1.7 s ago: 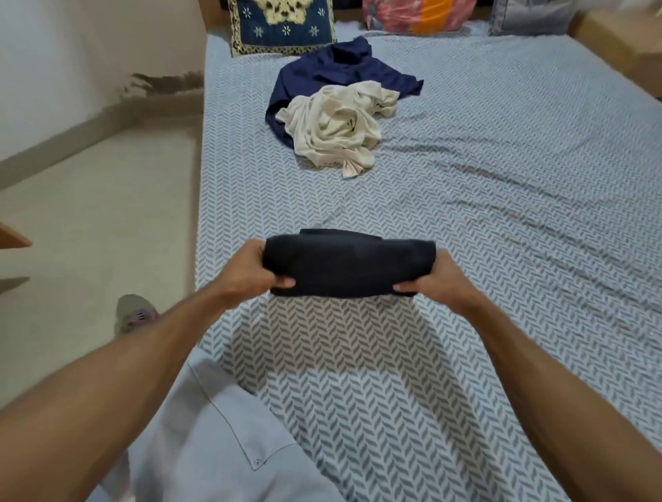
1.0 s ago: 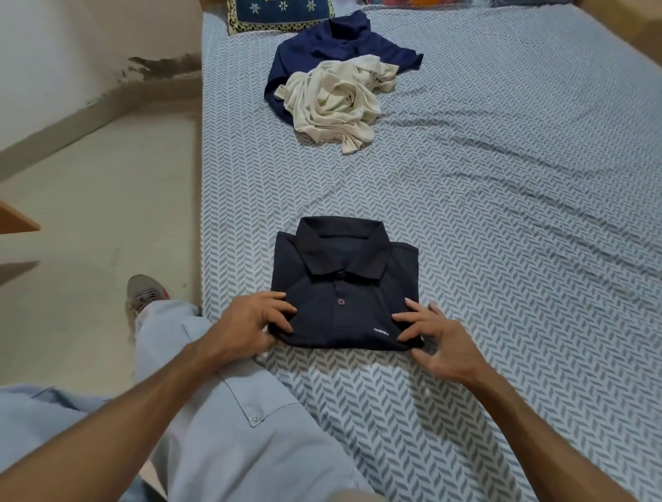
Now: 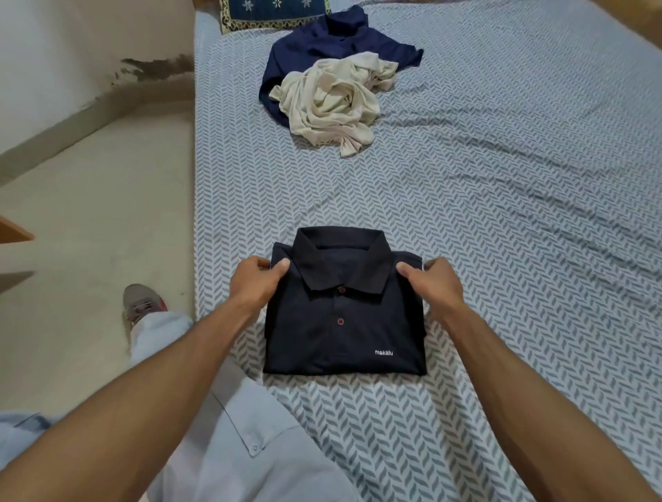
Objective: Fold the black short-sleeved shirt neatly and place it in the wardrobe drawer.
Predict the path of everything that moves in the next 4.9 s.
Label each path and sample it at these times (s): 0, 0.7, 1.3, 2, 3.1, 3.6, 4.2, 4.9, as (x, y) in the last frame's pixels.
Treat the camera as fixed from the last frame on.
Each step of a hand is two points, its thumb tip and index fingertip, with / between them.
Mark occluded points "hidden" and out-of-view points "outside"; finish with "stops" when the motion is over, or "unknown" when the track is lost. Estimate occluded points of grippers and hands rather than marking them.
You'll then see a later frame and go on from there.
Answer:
black polo shirt: (344, 307) (346, 312) (345, 311) (312, 272) (56, 238) outside outside outside
left hand: (286, 258)/(272, 264) (291, 248)/(289, 250) (310, 286)/(286, 284) (242, 275)/(247, 235) outside unknown
right hand: (400, 264)/(417, 273) (382, 251)/(392, 254) (379, 288)/(401, 293) (358, 250)/(355, 234) outside outside unknown

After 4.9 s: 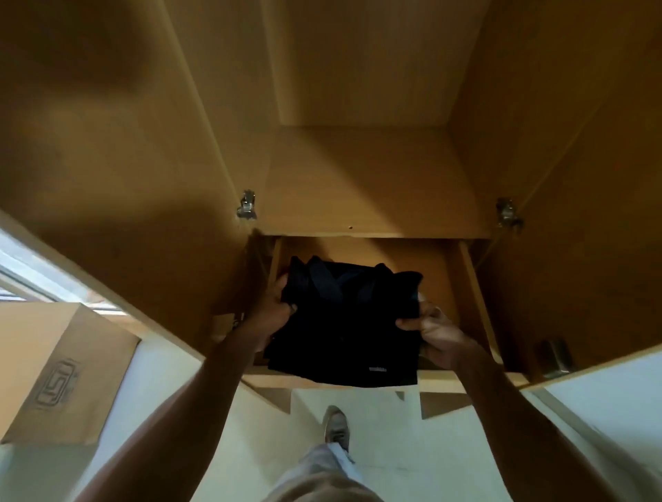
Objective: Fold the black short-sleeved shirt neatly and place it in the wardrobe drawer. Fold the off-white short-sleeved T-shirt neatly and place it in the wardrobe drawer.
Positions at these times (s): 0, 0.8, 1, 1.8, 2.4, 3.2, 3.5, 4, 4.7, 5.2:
black polo shirt: (346, 323) (325, 331) (326, 330) (321, 322) (341, 307) (341, 307) hidden hidden hidden hidden
left hand: (292, 311)/(300, 272) (296, 312)/(279, 290) (285, 328)/(276, 288) (286, 339)/(282, 337) (326, 337)/(329, 338) outside outside outside outside outside
right hand: (396, 327)/(390, 295) (358, 317)/(365, 302) (366, 348)/(369, 303) (364, 346)/(355, 338) (383, 374)/(378, 358) outside outside outside outside outside

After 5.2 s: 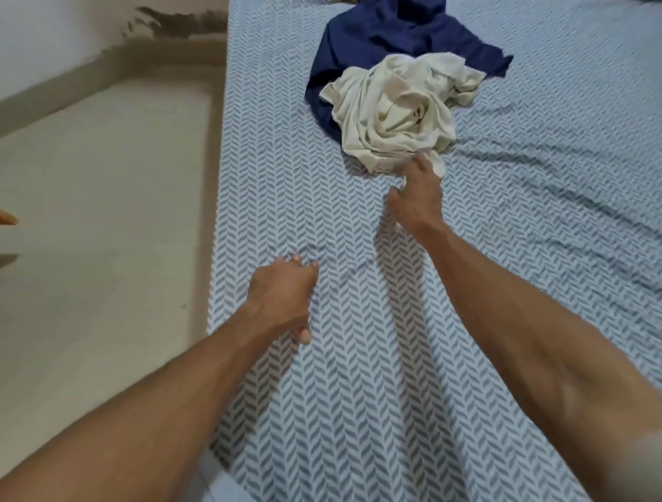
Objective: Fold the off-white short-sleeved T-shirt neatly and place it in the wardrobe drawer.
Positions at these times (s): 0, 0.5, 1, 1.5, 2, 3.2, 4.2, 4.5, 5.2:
off-white T-shirt: (398, 110) (394, 127) (392, 247) (340, 308) (348, 343) (424, 160) (522, 18) outside outside
left hand: (297, 339)/(310, 260) (302, 315)/(310, 261) (349, 382)/(355, 358) (251, 435)/(268, 366) (394, 359)/(390, 295) unknown
right hand: (396, 193)/(399, 172) (372, 214)/(387, 207) (361, 413)/(340, 385) (410, 298)/(403, 297) (571, 251)/(523, 221) unknown

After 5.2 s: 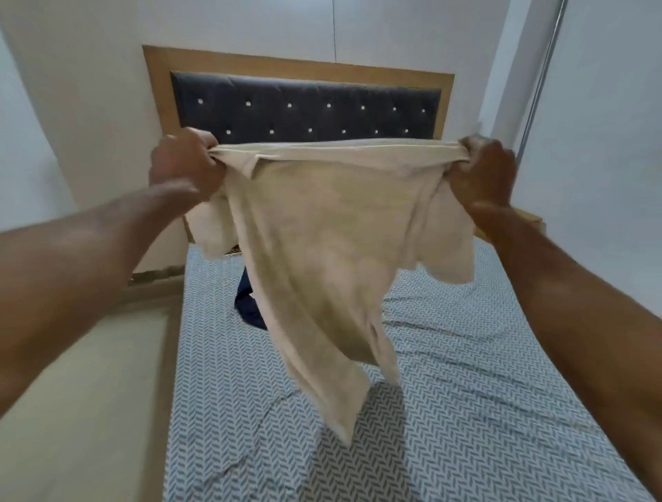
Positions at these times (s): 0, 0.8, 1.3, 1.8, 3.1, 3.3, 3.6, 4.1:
off-white T-shirt: (326, 254) (331, 333) (323, 164) (322, 275) (327, 406) (335, 405) (343, 408) (345, 402)
left hand: (215, 161)/(220, 165) (237, 283)/(243, 282) unknown
right hand: (455, 162)/(453, 152) (416, 279)/(413, 288) (449, 90)/(442, 86) (419, 283)/(413, 282) outside outside outside (216, 478)/(220, 475)

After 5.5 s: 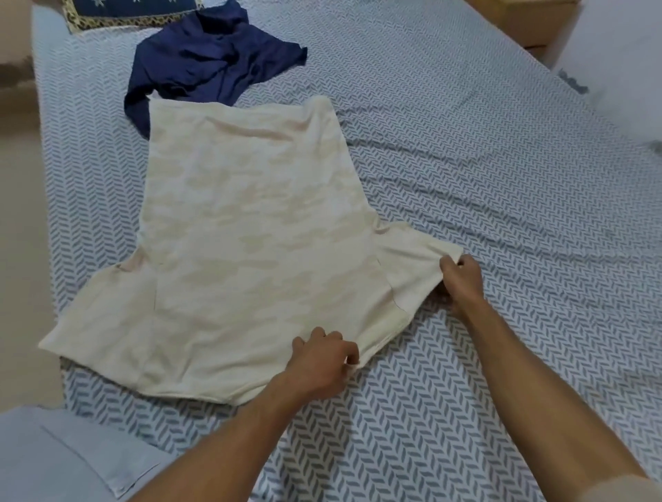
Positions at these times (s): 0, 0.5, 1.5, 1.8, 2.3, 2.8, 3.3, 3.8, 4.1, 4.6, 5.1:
off-white T-shirt: (253, 248) (249, 253) (246, 252) (246, 252) (256, 241) (259, 238) (266, 229) (280, 249) (280, 249) (280, 243) (278, 241)
left hand: (348, 361)/(355, 359) (359, 366)/(364, 361) (361, 288)/(366, 284) (329, 160)/(331, 158) (342, 102)/(341, 101) (344, 101)/(342, 98) (353, 97)/(342, 99) (258, 170)/(243, 163) (173, 128)/(173, 127) (145, 114)/(145, 114) (131, 229)/(116, 216)
right hand: (445, 259)/(443, 260) (449, 259)/(447, 261) (377, 189)/(383, 185) (361, 167)/(375, 174) (363, 165)/(370, 174) (362, 163)/(366, 174) (362, 162)/(366, 174) (275, 123)/(276, 107) (239, 145)/(243, 137) (235, 149)/(248, 143) (230, 157)/(235, 145)

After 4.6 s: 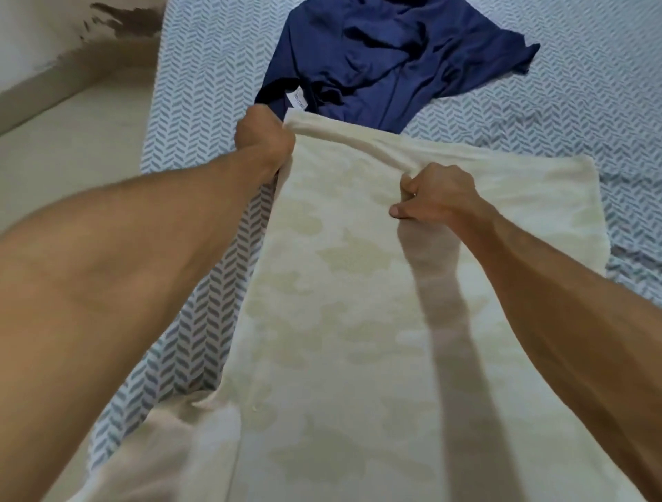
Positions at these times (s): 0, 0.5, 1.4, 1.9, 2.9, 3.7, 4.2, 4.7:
off-white T-shirt: (409, 357) (417, 381) (427, 457) (418, 465) (440, 416) (444, 398) (444, 398) (452, 395)
left hand: (277, 125)/(277, 124) (217, 336)/(203, 293) outside outside outside outside (328, 288)/(320, 296) (359, 148)/(349, 155)
right hand: (390, 206)/(408, 196) (384, 229)/(395, 205) outside/(216, 496) outside outside (401, 468)/(409, 416) (374, 400)/(388, 402) (398, 410)/(404, 411)

